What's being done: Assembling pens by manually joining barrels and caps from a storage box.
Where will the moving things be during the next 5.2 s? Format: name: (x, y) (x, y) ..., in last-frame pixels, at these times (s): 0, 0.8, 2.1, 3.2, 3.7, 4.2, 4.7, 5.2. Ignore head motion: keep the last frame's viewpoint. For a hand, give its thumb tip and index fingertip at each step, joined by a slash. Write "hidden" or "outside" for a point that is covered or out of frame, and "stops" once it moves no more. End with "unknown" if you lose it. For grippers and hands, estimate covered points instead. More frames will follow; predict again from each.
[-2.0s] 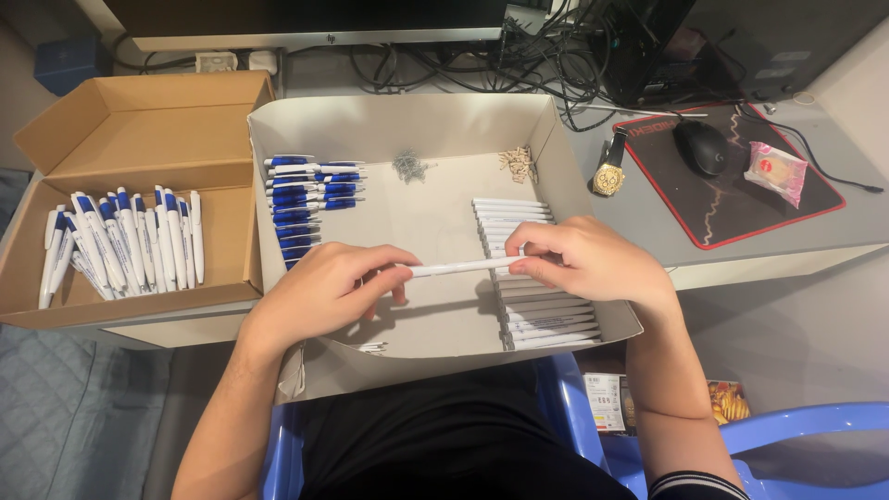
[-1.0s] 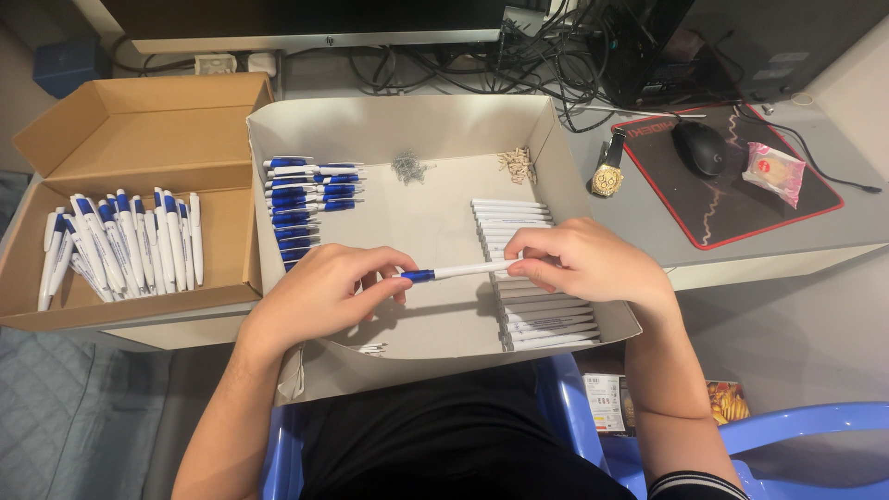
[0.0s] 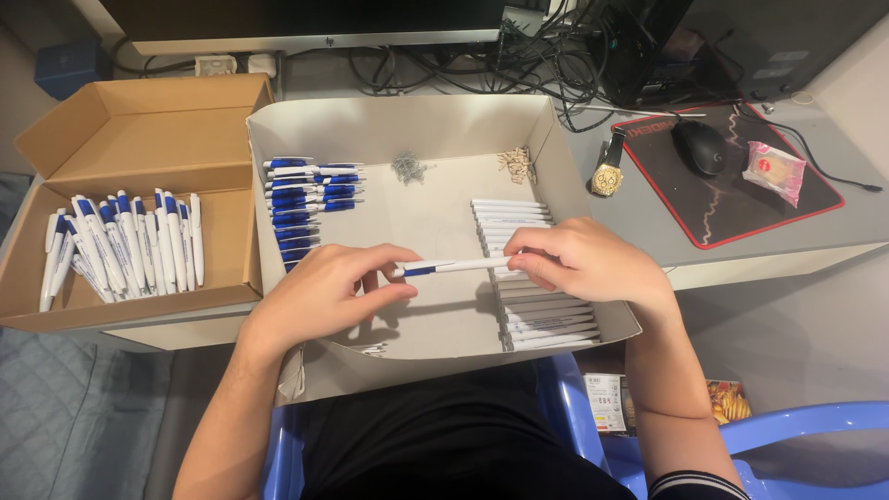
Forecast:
white pen barrel: (476, 264) (477, 269) (476, 268) (480, 264) (478, 244) (477, 255) (476, 261) (475, 263)
blue pen cap with white clip: (415, 269) (416, 277) (415, 278) (419, 274) (405, 245) (413, 188) (502, 131) (507, 141)
left hand: (403, 286)/(417, 265) (398, 280)/(416, 279) (405, 292)/(419, 268) (397, 270)/(410, 290) (383, 251)/(397, 249) (391, 189)/(395, 190) (484, 125)/(481, 127) (486, 127)/(490, 136)
right hand: (519, 258)/(516, 271) (515, 266)/(515, 270) (513, 256)/(531, 280) (517, 265)/(516, 262) (521, 252)/(511, 259) (518, 257)/(507, 266) (516, 265)/(519, 270) (515, 266)/(515, 270)

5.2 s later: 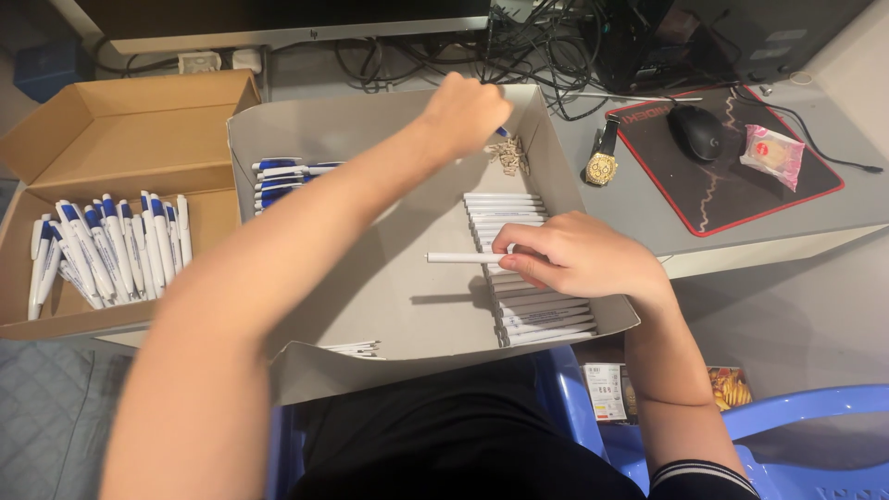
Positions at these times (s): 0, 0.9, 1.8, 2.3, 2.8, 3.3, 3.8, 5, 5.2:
white pen barrel: (468, 257) (468, 262) (468, 262) (472, 246) (490, 231) (511, 211) (515, 214) (479, 251) (478, 261)
blue pen cap with white clip: (500, 132) (334, 175) hidden hidden hidden hidden hidden hidden hidden
thin white ink refill: hidden hidden hidden hidden hidden (430, 231) (381, 307) (358, 346) (358, 346)
left hand: (477, 118)/(483, 127) (313, 194)/(313, 181) (327, 217)/(323, 203) (427, 261)/(422, 252) (427, 240)/(436, 245) (370, 244)/(371, 249) (333, 300)/(328, 300) (449, 300)/(455, 280) (459, 286)/(463, 287)
right hand: (508, 259)/(509, 263) (508, 258)/(505, 268) (510, 258)/(506, 267) (514, 242)/(502, 248) (458, 251)/(459, 223) (485, 212)/(479, 218) (494, 215)/(474, 221) (473, 255)/(472, 251) (469, 262)/(484, 263)

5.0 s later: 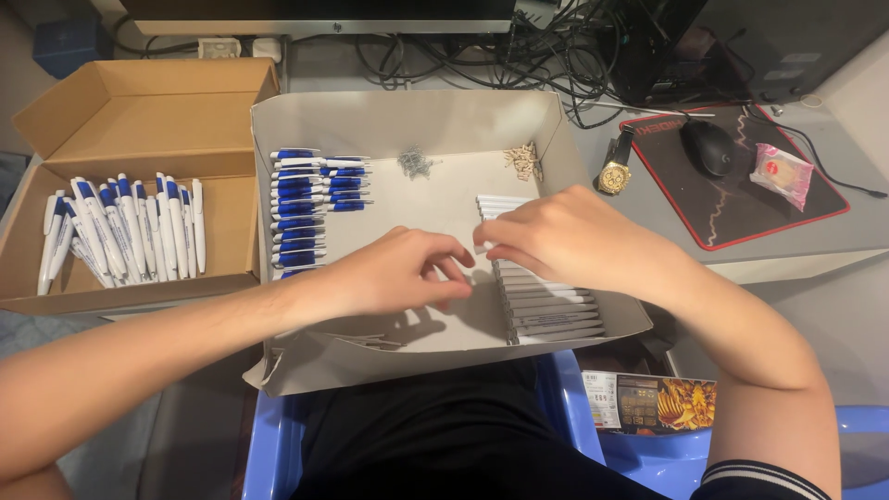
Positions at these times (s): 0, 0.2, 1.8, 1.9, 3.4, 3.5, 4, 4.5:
white pen barrel: (497, 249) (496, 259) (524, 286) (524, 288) hidden hidden hidden hidden
left hand: (466, 296)/(470, 277) (476, 283)/(479, 284) (411, 148)/(398, 144) (413, 152)/(400, 145) unknown
right hand: (491, 252)/(490, 248) (488, 259)/(502, 261) (529, 287)/(521, 285) (529, 290)/(521, 287) (526, 294)/(526, 291) stops

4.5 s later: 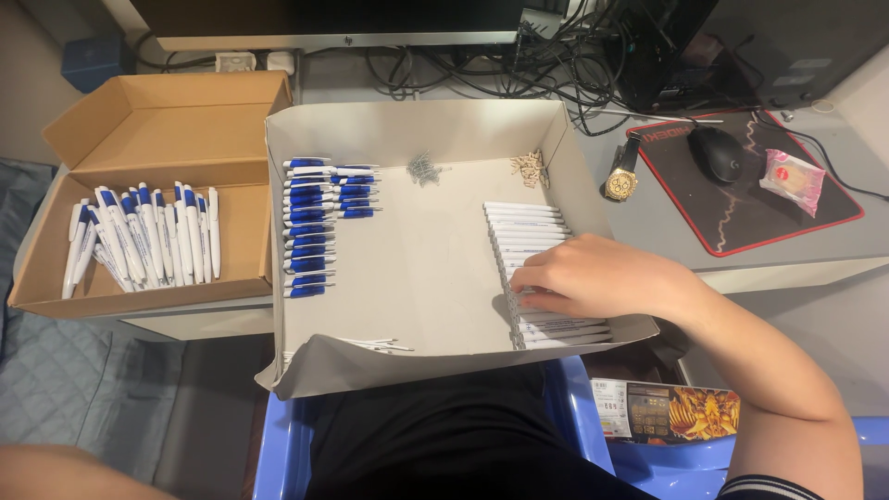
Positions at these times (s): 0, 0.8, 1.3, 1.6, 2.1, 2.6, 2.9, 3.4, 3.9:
white pen with blue cap: (215, 233) (215, 233) (215, 233) (215, 233) (215, 233) (225, 226) (229, 148) (444, 222) (482, 237)
left hand: (383, 457)/(372, 462) outside unknown
right hand: (525, 302)/(534, 300) (526, 302)/(530, 300) (529, 303)/(530, 299) (526, 299)/(534, 296) (525, 301)/(531, 301) (526, 302)/(533, 301) (527, 299)/(528, 299) (520, 293)/(509, 264) (528, 284)/(525, 281)

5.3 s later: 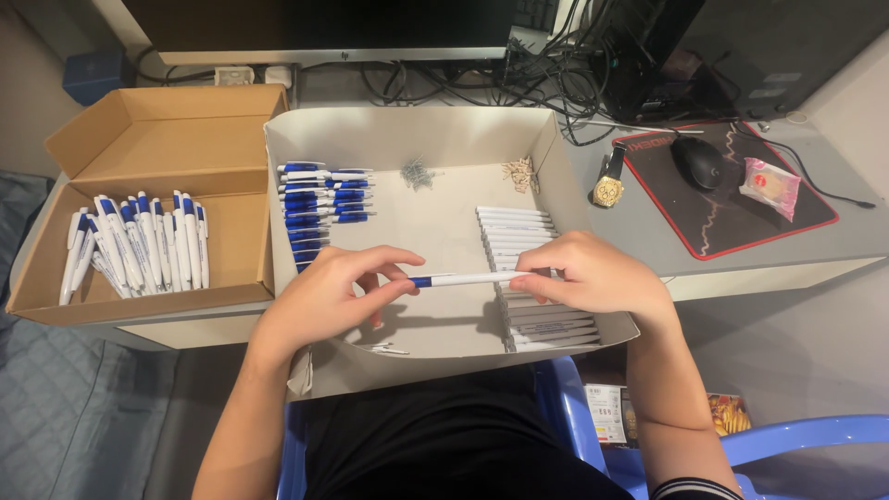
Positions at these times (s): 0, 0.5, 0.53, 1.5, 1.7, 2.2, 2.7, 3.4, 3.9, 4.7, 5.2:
white pen with blue cap: (465, 279) (460, 272) (460, 271) (463, 272) (463, 272) (462, 272) (460, 264) stops
left hand: (404, 289)/(423, 271) (406, 289)/(421, 268) (406, 289)/(421, 268) (402, 284)/(420, 275) (401, 280)/(421, 279) (400, 280)/(416, 290) (393, 265)/(408, 286) (397, 275)/(413, 251) (397, 277)/(416, 261) (398, 279)/(416, 272) (401, 277)/(415, 281)
right hand: (520, 278)/(525, 296) (519, 264)/(535, 299) (520, 263)/(536, 300) (518, 262)/(552, 291) (516, 261)/(553, 291) (519, 263)/(548, 292) (526, 250)/(530, 275) (521, 248)/(526, 269) (521, 249)/(524, 268) (521, 253)/(518, 265) (521, 256)/(523, 261)

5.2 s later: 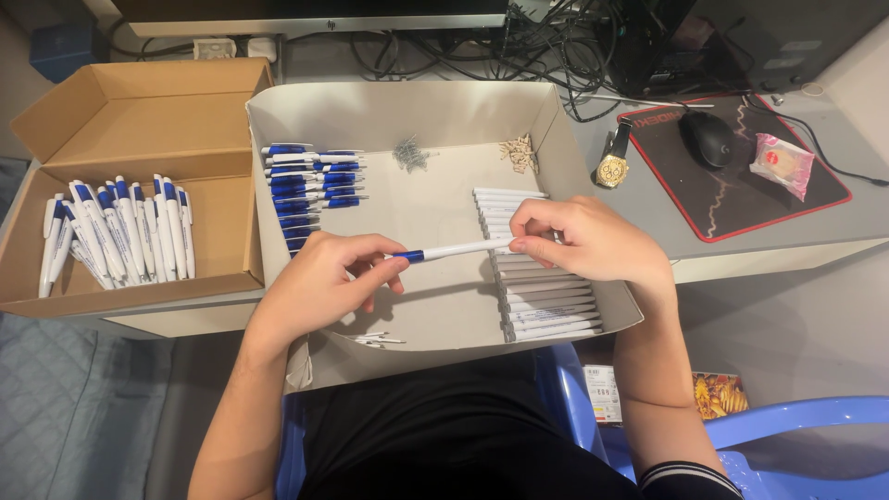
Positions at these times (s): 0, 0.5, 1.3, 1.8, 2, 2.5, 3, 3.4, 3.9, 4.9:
left hand: (395, 265)/(410, 269) (394, 257)/(410, 273) (397, 272)/(415, 258) (395, 262)/(415, 266) (396, 260)/(413, 269) (398, 261)/(418, 261) (400, 276)/(418, 251) (398, 273)/(419, 258) (397, 271)/(416, 265) (396, 270)/(414, 271)

